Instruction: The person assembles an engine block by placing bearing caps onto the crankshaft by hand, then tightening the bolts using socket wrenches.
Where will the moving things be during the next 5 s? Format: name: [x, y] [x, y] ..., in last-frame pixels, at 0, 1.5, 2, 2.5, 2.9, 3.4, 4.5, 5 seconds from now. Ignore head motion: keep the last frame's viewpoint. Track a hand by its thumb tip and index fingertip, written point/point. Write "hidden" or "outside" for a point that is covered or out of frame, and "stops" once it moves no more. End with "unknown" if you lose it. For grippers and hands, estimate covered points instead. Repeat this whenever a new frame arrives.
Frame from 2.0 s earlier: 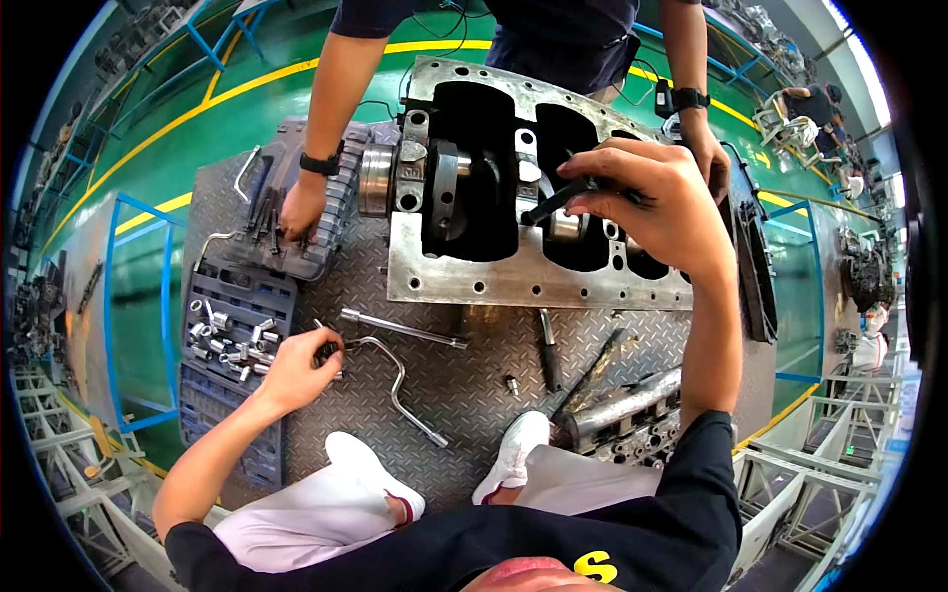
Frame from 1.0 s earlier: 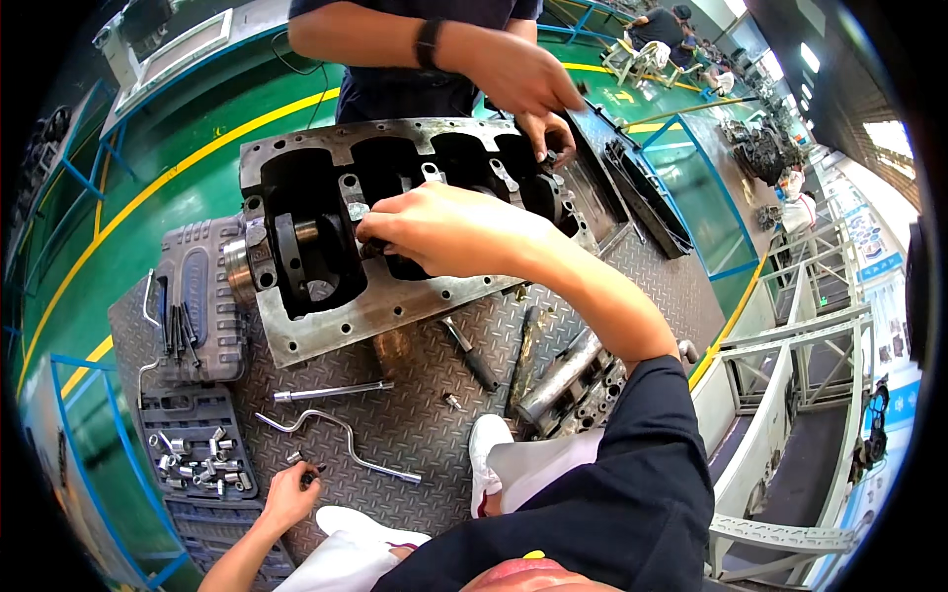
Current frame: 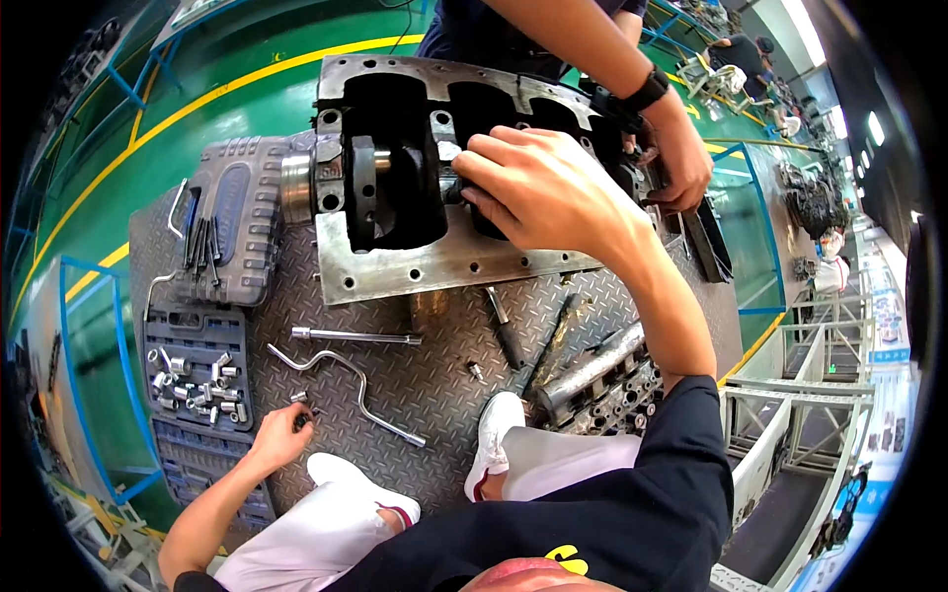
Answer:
right hand: [472, 199]/[480, 172] [483, 185]/[498, 170] [476, 190]/[489, 170] [479, 197]/[491, 176] [486, 198]/[470, 169] [467, 196]/[479, 170] [479, 191]/[489, 172] [496, 200]/[476, 174]

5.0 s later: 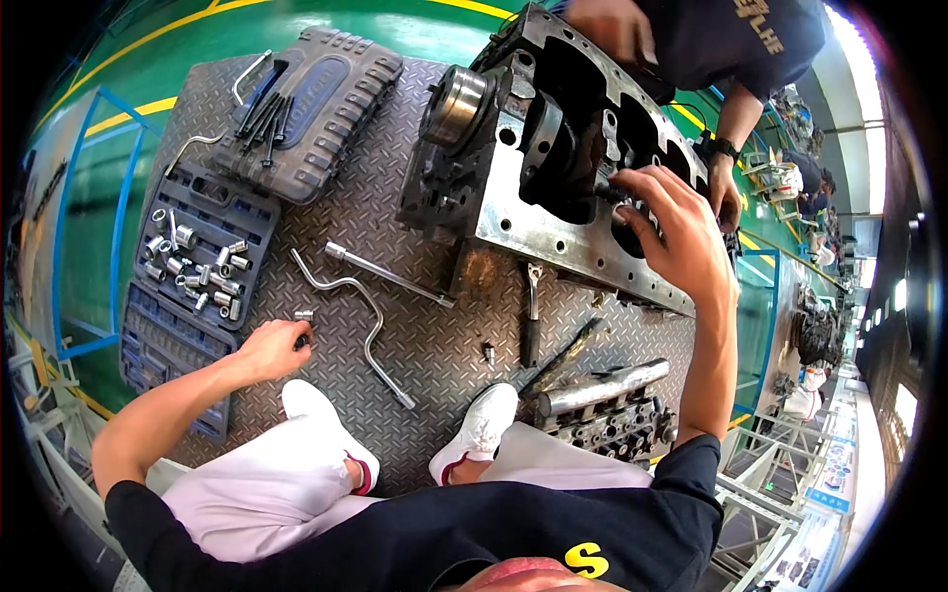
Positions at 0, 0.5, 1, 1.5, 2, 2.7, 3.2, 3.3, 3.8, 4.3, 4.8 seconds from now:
long dark hex-head bolt: [610, 191] [609, 190] [612, 186] [606, 177] [588, 172] [593, 176] [605, 185] [602, 192] [606, 208] [617, 237] [613, 206]
long dark hex-head bolt: [301, 340] [304, 339] [303, 341] [300, 339] [306, 333] [311, 336] [322, 327] [320, 327] [340, 307] [356, 303] [363, 311]
long dark hex-head bolt: [646, 215] [651, 213] [656, 211] [649, 202] [622, 196] hidden hidden hidden hidden hidden hidden
left hand: [306, 351]/[304, 338] [307, 349]/[307, 337] [305, 349]/[305, 339] [303, 349]/[300, 335] [311, 344]/[310, 330] [314, 347]/[313, 335] [325, 337]/[324, 325] [322, 334]/[322, 324] [343, 317]/[340, 308] [363, 310]/[361, 301] [364, 319]/[362, 306]
right hand: [628, 212]/[626, 182] [608, 205]/[623, 186] [620, 189]/[627, 177] [612, 187]/[625, 179] [598, 184]/[617, 182] [618, 197]/[614, 173] [603, 184]/[636, 200] [601, 188]/[635, 208] [606, 200]/[627, 185] [617, 223]/[628, 201] [608, 189]/[639, 222]

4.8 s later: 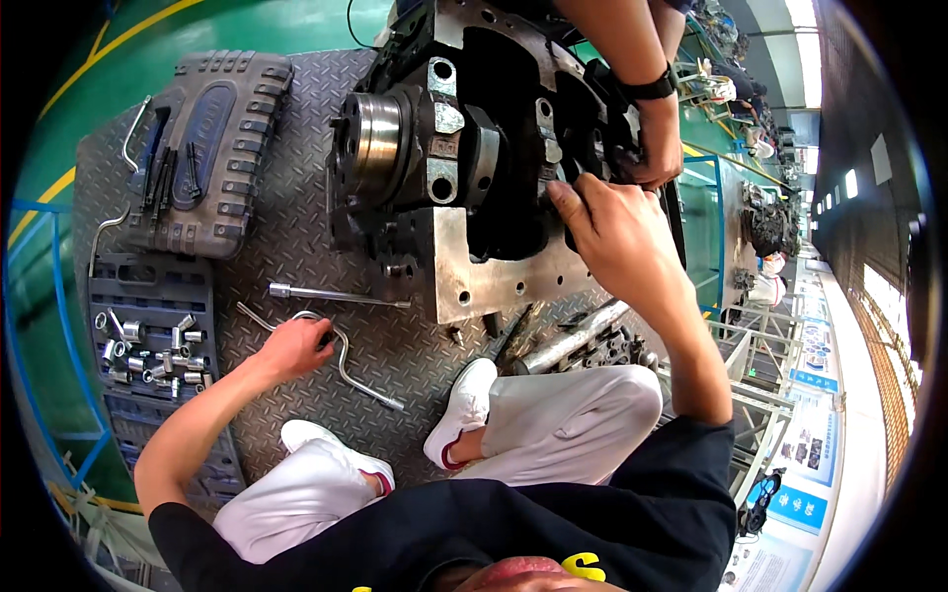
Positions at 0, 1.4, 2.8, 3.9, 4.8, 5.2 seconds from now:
long dark hex-head bolt: [326, 339] [300, 339] [289, 347] [285, 348] [288, 355] [283, 344]
left hand: [330, 347]/[323, 334] [306, 352]/[303, 336] [297, 362]/[291, 340] [295, 362]/[286, 344] [295, 369]/[286, 352] [292, 362]/[287, 343]
right hand: [554, 193]/[590, 217] [558, 205]/[563, 178] [671, 152]/[670, 148] [661, 150]/[663, 148] [642, 169]/[642, 151] [635, 173]/[641, 156]

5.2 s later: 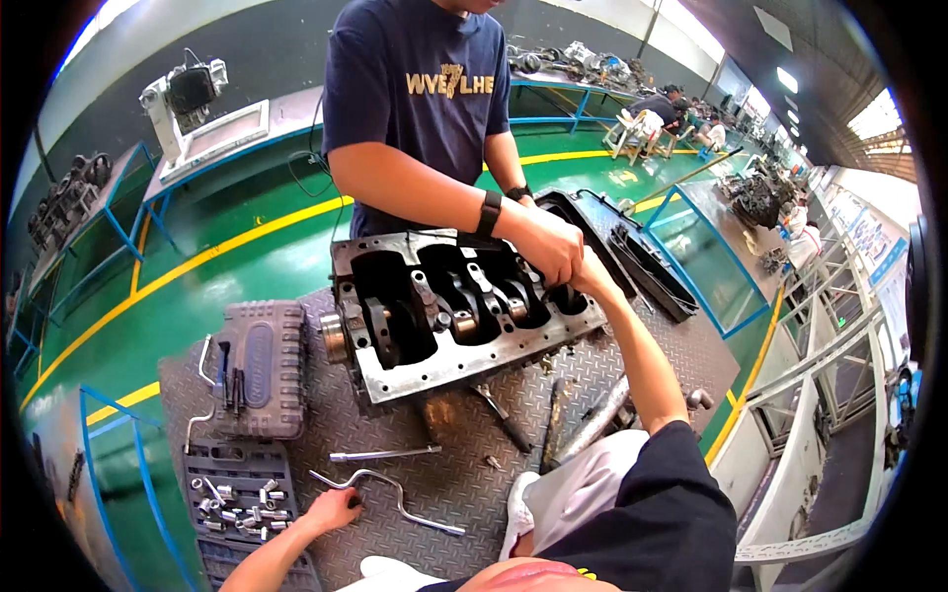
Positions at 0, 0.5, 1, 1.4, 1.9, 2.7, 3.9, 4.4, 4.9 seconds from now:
long dark hex-head bolt: [354, 500] [353, 504] [348, 507] [347, 506] [349, 505] [345, 504] [348, 501] [356, 501] [375, 501]
long dark hex-head bolt: hidden [582, 254] [577, 260] [581, 264] [581, 266] [553, 290] [551, 292] [544, 282] hidden
left hand: [363, 512]/[358, 501] [360, 514]/[356, 501] [356, 515]/[351, 503] [355, 513]/[350, 504] [354, 513]/[349, 502] [351, 511]/[346, 502] [354, 507]/[351, 499] [362, 506]/[358, 496] [382, 506]/[378, 497]
right hand: [552, 269]/[553, 253] [574, 258]/[574, 249] [575, 262]/[574, 254] [577, 265]/[575, 258] [578, 266]/[577, 257] [545, 294]/[554, 288] [546, 293]/[558, 288] [539, 287]/[558, 282] [471, 324]/[445, 312]

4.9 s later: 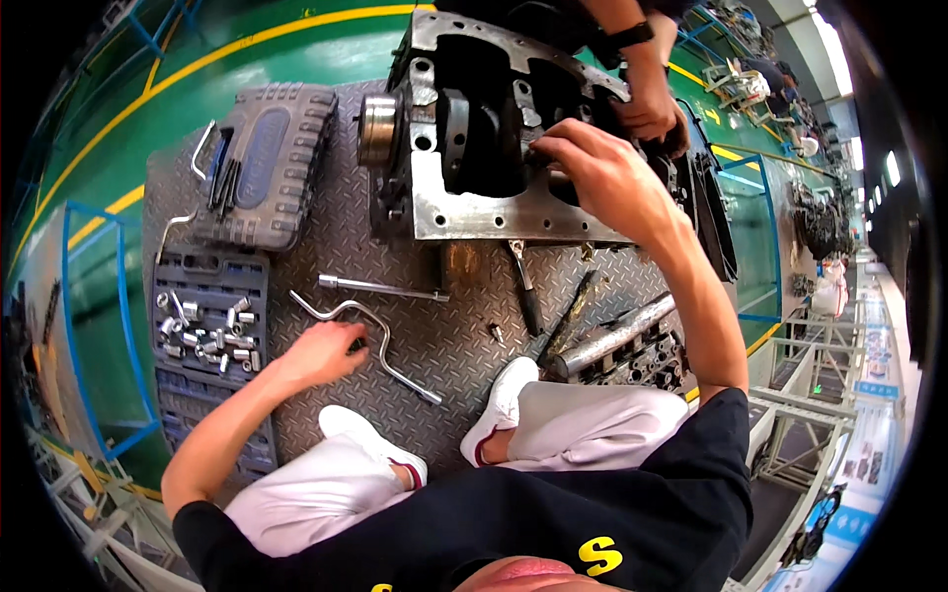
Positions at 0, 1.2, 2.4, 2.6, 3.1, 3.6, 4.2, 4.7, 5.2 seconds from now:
long dark hex-head bolt: [535, 155] [545, 140] [553, 145] [552, 151] [564, 146] [558, 152] [564, 150] stops
right hand: [568, 172]/[544, 142] [542, 145]/[581, 163] [559, 157]/[567, 140] [559, 157]/[565, 137] [547, 130]/[581, 160] [560, 154]/[566, 145] [551, 142]/[579, 159] [562, 152]/[572, 137] [548, 130]/[592, 165]

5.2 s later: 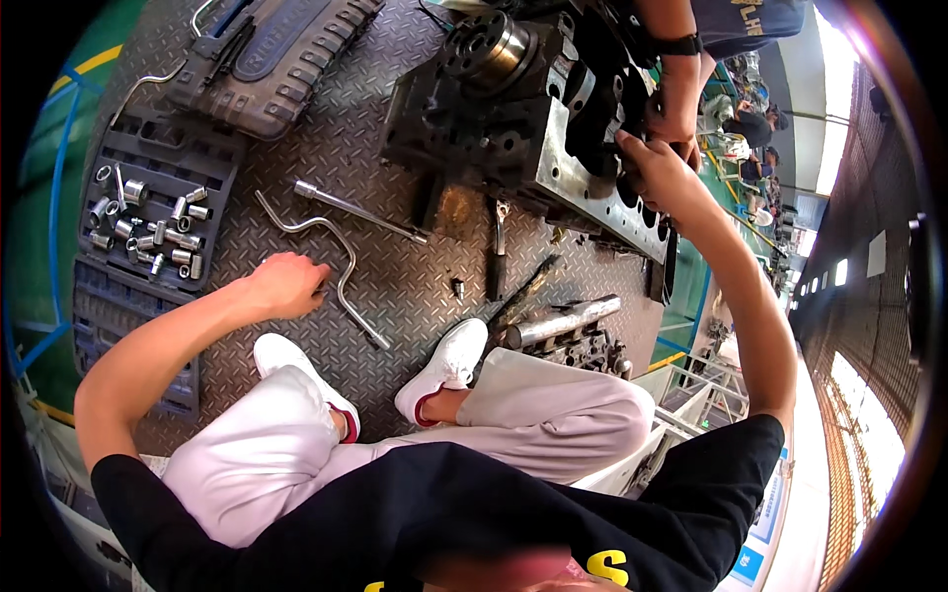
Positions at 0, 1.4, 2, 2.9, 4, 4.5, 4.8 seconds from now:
left hand: [316, 298]/[314, 279] [305, 308]/[301, 292] [305, 306]/[303, 286] [685, 50]/[687, 20] [575, 123]/[608, 124] [582, 131]/[609, 118] [579, 135]/[599, 120]
right hand: [618, 130]/[635, 174] [613, 145]/[636, 153] [632, 128]/[646, 147] [702, 87]/[721, 60] [675, 95]/[691, 81] [675, 79]/[689, 72] [672, 77]/[688, 71]

